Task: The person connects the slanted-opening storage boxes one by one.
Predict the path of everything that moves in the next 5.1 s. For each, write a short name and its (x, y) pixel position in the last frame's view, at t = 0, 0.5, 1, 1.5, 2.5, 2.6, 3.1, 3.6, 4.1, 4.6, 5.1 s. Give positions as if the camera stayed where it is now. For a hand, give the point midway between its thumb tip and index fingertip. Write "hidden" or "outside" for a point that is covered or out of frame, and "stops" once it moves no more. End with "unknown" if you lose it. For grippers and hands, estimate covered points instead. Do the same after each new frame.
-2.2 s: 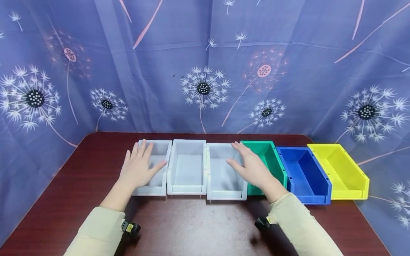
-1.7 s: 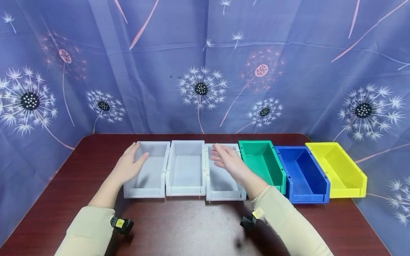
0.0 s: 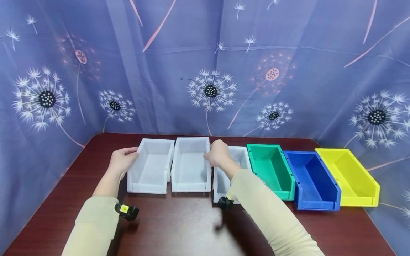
white storage bin: (192, 165) (193, 158) (192, 160) (192, 159) (191, 152) (191, 152) (191, 157) (191, 158) (191, 159) (191, 161) hidden
right hand: (211, 156) (213, 149) (212, 150) (212, 149) (191, 139) (190, 140) (179, 143) (175, 144) (176, 146) (176, 148) unknown

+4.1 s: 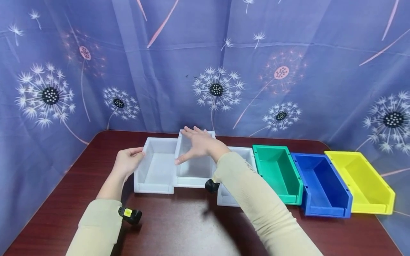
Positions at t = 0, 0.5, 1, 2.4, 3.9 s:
white storage bin: (195, 159) (195, 162) hidden (195, 167) (190, 167)

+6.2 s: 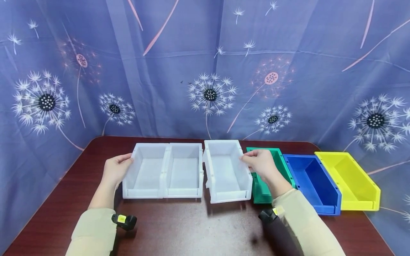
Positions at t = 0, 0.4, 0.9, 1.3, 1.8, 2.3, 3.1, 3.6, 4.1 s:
white storage bin: (227, 171) (229, 164) (226, 162) (226, 160) (225, 160) (224, 159) (223, 157) (224, 160) (224, 160)
right hand: (243, 157) (246, 153) (243, 150) (243, 148) (242, 148) (239, 144) (221, 145) (209, 146) (208, 146)

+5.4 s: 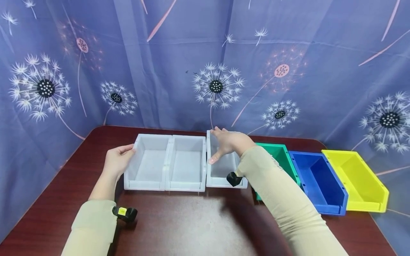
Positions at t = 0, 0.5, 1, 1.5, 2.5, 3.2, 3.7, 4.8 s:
white storage bin: (226, 160) (227, 161) (226, 161) (226, 161) (225, 166) (226, 166) (226, 166) (220, 166)
left hand: (136, 147) (136, 147) (136, 147) (136, 147) (136, 147) (136, 147) (134, 150) (129, 152)
right hand: (211, 145) (212, 147) (209, 148) (209, 148) (208, 153) (216, 156) (244, 156) (278, 152)

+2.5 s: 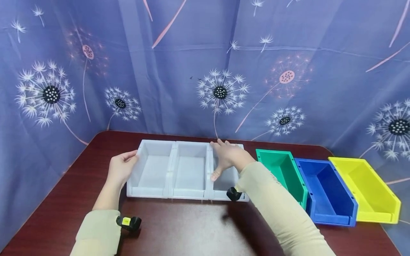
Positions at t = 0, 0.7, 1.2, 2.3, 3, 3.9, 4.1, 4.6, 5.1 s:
white storage bin: (151, 169) (151, 169) (151, 170) (147, 169) (143, 169) stops
white storage bin: (191, 171) (191, 171) (191, 171) (186, 171) (181, 171) stops
white storage bin: (229, 172) (230, 172) (230, 172) (224, 173) (221, 173) stops
green storage bin: (281, 179) (281, 179) (281, 179) (281, 179) (270, 181) (268, 167) (267, 166) (266, 167) (264, 168)
left hand: (139, 152) (140, 153) (138, 155) (132, 158) (127, 159) stops
right hand: (212, 159) (220, 163) (248, 162) (284, 158) (287, 169) (290, 158) (289, 157) (287, 157) (285, 156)

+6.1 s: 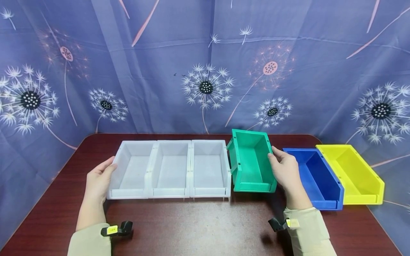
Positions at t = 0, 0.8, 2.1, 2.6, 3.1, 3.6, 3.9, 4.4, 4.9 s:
right hand: (274, 149) (271, 146) (241, 150) (232, 147) (231, 148) (231, 150) (233, 153) stops

